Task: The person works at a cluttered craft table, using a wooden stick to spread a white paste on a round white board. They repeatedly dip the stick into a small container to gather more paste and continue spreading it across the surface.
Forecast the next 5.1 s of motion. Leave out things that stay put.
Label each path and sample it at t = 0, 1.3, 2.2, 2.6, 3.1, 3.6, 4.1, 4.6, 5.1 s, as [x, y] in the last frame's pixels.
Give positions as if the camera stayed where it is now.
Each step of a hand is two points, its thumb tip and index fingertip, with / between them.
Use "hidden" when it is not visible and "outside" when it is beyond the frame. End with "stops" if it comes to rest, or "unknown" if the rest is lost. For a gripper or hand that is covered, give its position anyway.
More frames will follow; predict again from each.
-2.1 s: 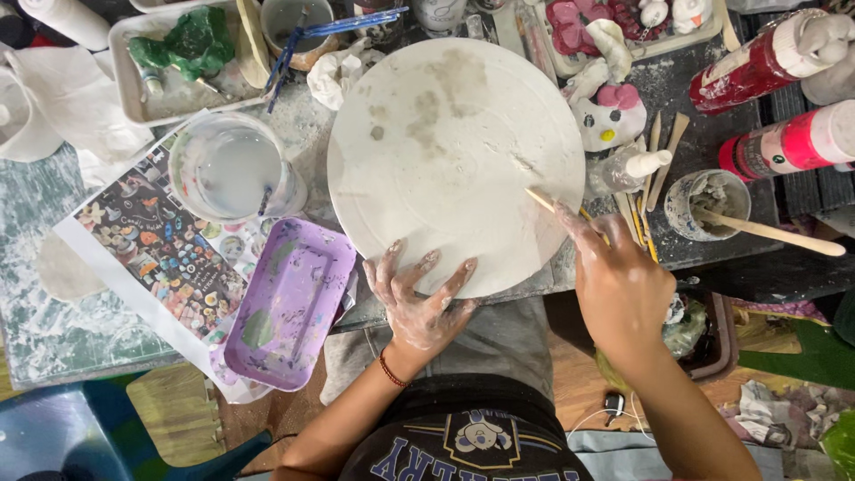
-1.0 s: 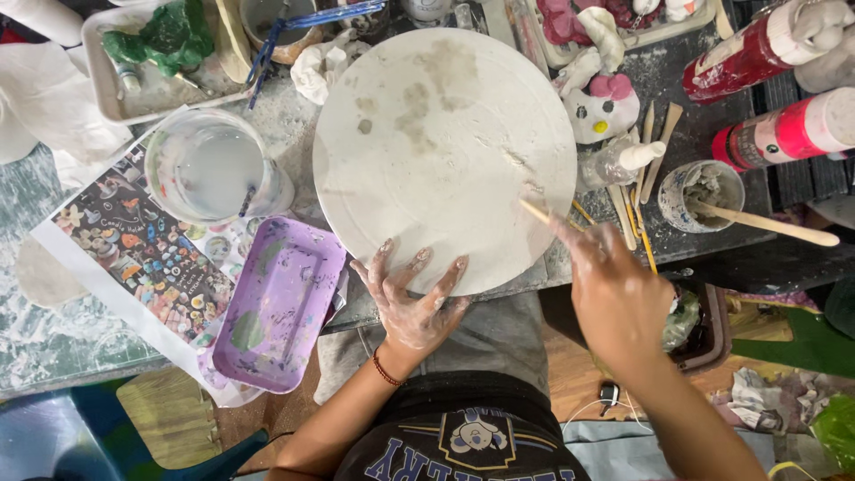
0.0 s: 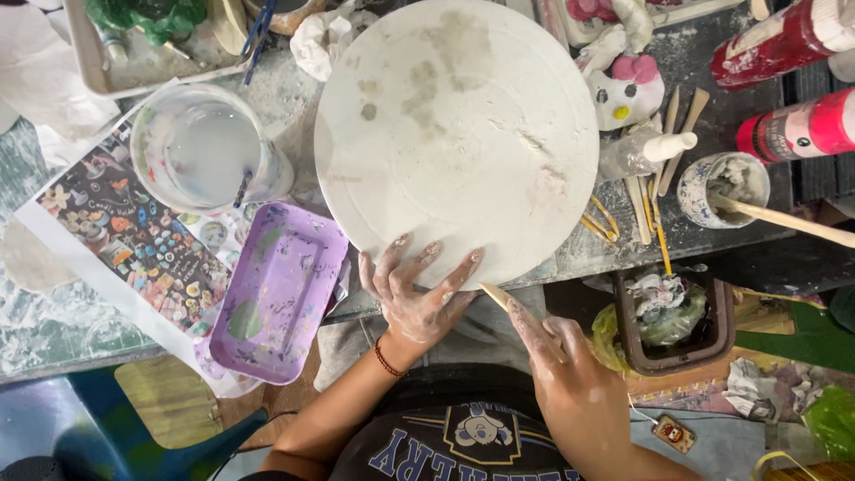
short wooden sculpting tool: [508, 305] [572, 232] [534, 262] [545, 239] [560, 232] [559, 213] [573, 218] [569, 249] [569, 248]
left hand: [482, 287]/[474, 261] [479, 281]/[457, 258] [489, 287]/[498, 281] [490, 290]/[501, 284] [488, 289]/[496, 286] [492, 286]/[491, 286] [487, 288]/[495, 284] [486, 282]/[486, 290] [487, 279]/[484, 282]
right hand: [533, 346]/[522, 307] [607, 271]/[588, 237] [565, 295]/[548, 261] [577, 272]/[560, 239] [586, 268]/[573, 236] [591, 256]/[577, 225] [611, 257]/[591, 226] [602, 271]/[576, 247] [608, 278]/[580, 248]

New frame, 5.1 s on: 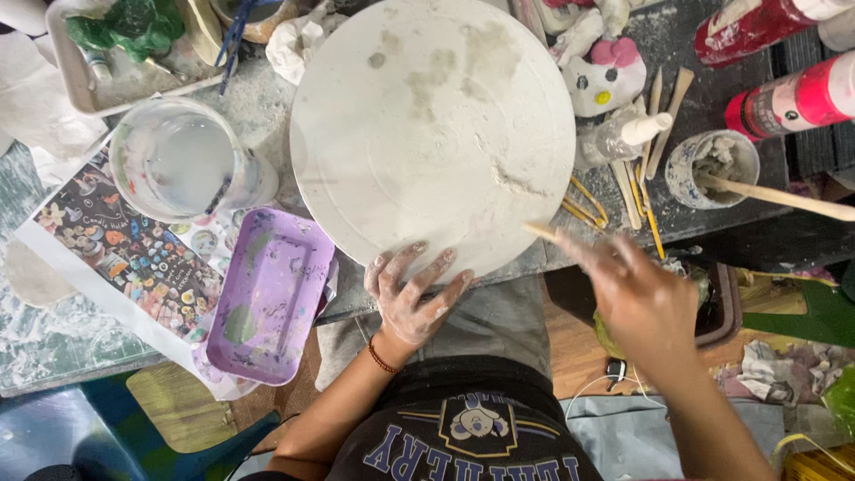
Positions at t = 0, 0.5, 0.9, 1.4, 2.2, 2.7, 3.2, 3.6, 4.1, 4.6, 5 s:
round white turntable board: [433, 139] [434, 138] [436, 141] [429, 143] [422, 139] [421, 138] [424, 146] [421, 142] [412, 150] stops
short wooden sculpting tool: [549, 235] [553, 229] [586, 218] [552, 151] [466, 190] [486, 133] [515, 103] [486, 175] [473, 83] [458, 181] [432, 121]
left hand: [471, 271]/[464, 274] [470, 276]/[466, 279] [480, 297]/[432, 287] [450, 273]/[432, 252] [454, 281]/[401, 241] [451, 282]/[400, 243] [445, 289]/[399, 244] [444, 286]/[394, 242] [435, 286]/[367, 246] [437, 290]/[326, 249] [426, 288]/[333, 233]
right hand: [590, 263]/[558, 235] [596, 252]/[571, 227] [616, 239]/[604, 215] [581, 173]/[572, 149] [512, 180]/[479, 177] [508, 132]/[498, 129] [537, 111]/[534, 104] [518, 185]/[496, 172] [504, 88]/[490, 77] [494, 173]/[456, 176] [465, 114]/[442, 115]

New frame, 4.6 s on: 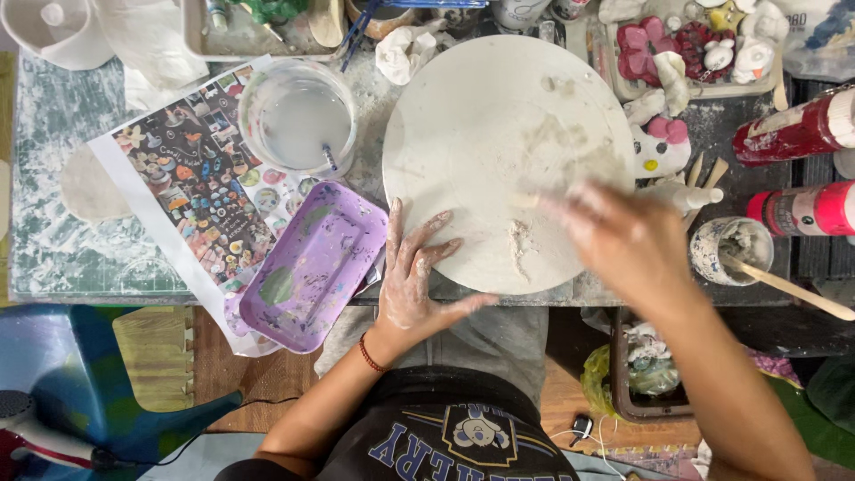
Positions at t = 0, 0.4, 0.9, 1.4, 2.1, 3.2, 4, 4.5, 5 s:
short wooden sculpting tool: [537, 203] [527, 146] [527, 138] [530, 200] [525, 220] [518, 232] [539, 209] [606, 104] [541, 220]
left hand: [492, 297]/[427, 229] [484, 293]/[428, 218] [486, 297]/[404, 231] [489, 293]/[401, 237] [488, 294]/[416, 223] [488, 295]/[439, 221] [497, 298]/[439, 220] [498, 298]/[435, 220] [498, 295]/[445, 222]
right hand: [573, 204]/[537, 198] [559, 148]/[538, 143] [561, 140]/[544, 132] [564, 200]/[531, 190] [562, 220]/[536, 212] [546, 230]/[524, 218] [576, 222]/[559, 210] [624, 122]/[619, 103] [578, 226]/[547, 208]

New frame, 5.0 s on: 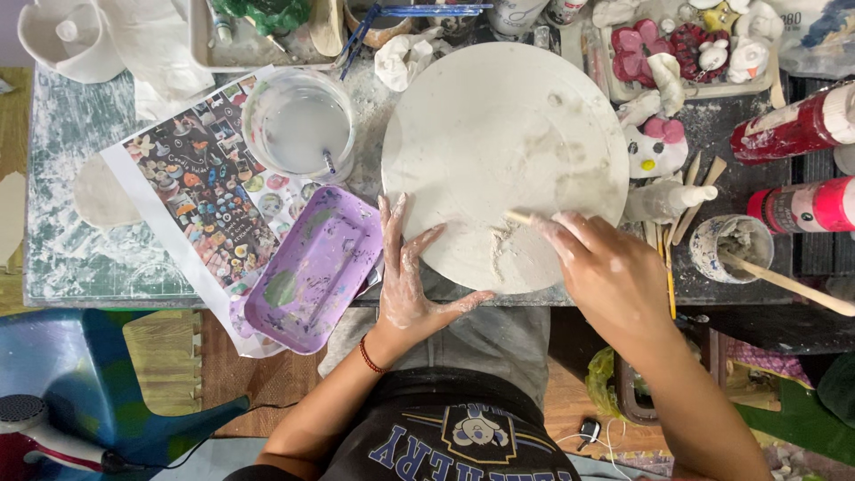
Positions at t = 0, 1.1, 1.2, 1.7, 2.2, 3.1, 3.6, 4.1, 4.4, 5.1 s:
short wooden sculpting tool: [530, 220] [531, 213] [524, 231] [532, 179] [631, 125] [625, 170] [533, 237] [542, 228] [602, 215] [610, 200]
left hand: [490, 294]/[437, 223] [488, 292]/[437, 222] [488, 293]/[438, 223] [489, 296]/[435, 226] [490, 295]/[438, 225] [489, 292]/[434, 221] [490, 291]/[441, 221] [491, 291]/[439, 225] [493, 292]/[444, 229] [495, 286]/[429, 249]
right hand: [567, 225]/[536, 208] [558, 225]/[549, 212] [554, 238]/[542, 226] [564, 197]/[549, 178] [657, 143]/[664, 125] [646, 178]/[644, 166] [563, 260]/[551, 236] [569, 251]/[561, 229] [621, 228]/[615, 216] [632, 211]/[619, 188]

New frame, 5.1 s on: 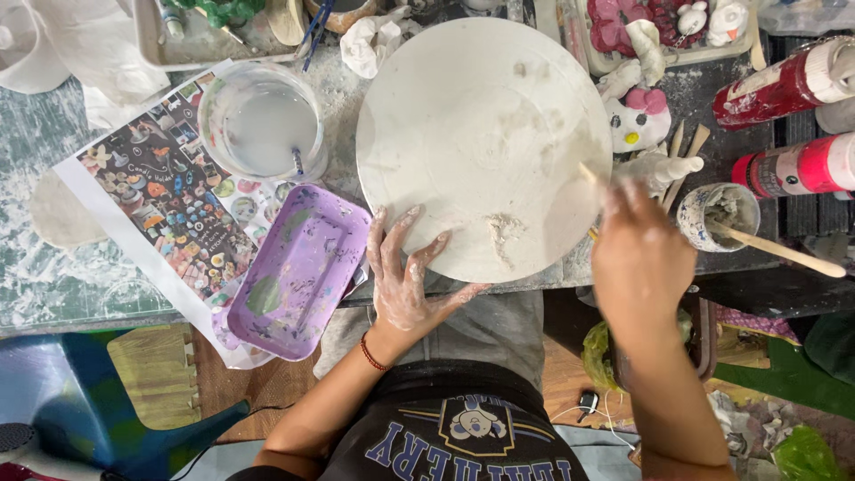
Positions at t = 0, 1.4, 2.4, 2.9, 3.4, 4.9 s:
short wooden sculpting tool: [597, 182] [545, 234] [596, 232] [567, 254] [592, 281] [793, 346]
small cup of paste with a long wooden stick in it: [719, 216] [719, 216] [719, 216] [719, 216] [719, 216] [797, 291]
left hand: [485, 280]/[411, 252] [485, 283]/[449, 237] [482, 286]/[477, 254] [482, 283]/[477, 253] [511, 293]/[486, 250] [760, 346]/[811, 228]
right hand: [620, 192]/[605, 169] [576, 254]/[556, 235] [608, 253]/[607, 230] [584, 290]/[577, 250] [597, 294]/[591, 262] [794, 348]/[815, 342]

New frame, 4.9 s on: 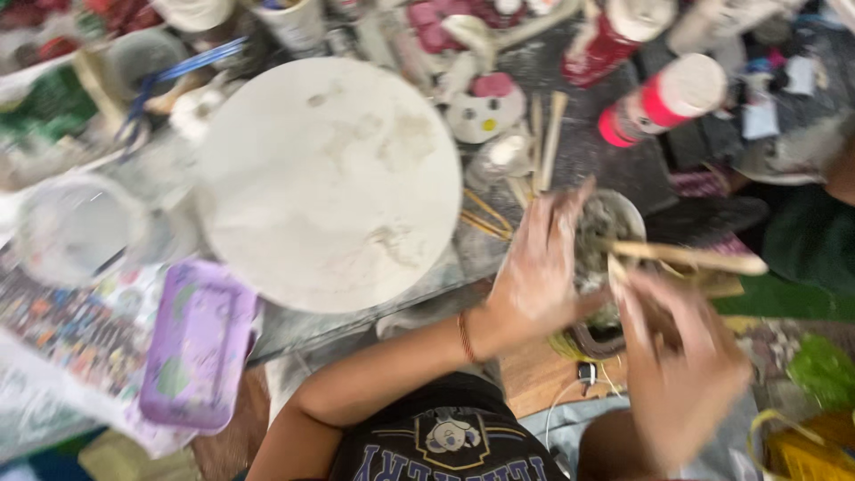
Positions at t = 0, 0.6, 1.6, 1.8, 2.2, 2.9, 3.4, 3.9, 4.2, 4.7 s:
short wooden sculpting tool: [624, 287] [323, 263] [275, 246] [273, 236] [272, 238] [281, 252] [651, 405] [511, 328] [498, 319] [471, 292]
small cup of paste with a long wooden stick in it: [601, 238] [274, 273] [236, 250] [230, 254] [226, 253] [238, 251] [432, 353] [434, 317] [427, 305] [417, 309]
left hand: [613, 294]/[588, 178] [359, 286]/[208, 235] [332, 262]/[165, 223] [333, 266]/[161, 226] [327, 263]/[158, 225] [326, 259]/[163, 219] [502, 392]/[414, 304] [477, 340]/[396, 291] [459, 337]/[393, 290] [451, 346]/[390, 289]
right hand: [625, 290]/[639, 278] [314, 267]/[322, 254] [275, 258]/[270, 236] [280, 253]/[265, 225] [267, 252]/[257, 230] [274, 257]/[253, 240] [614, 365]/[627, 364] [491, 323]/[496, 304] [480, 317]/[487, 296] [474, 304]/[460, 291]

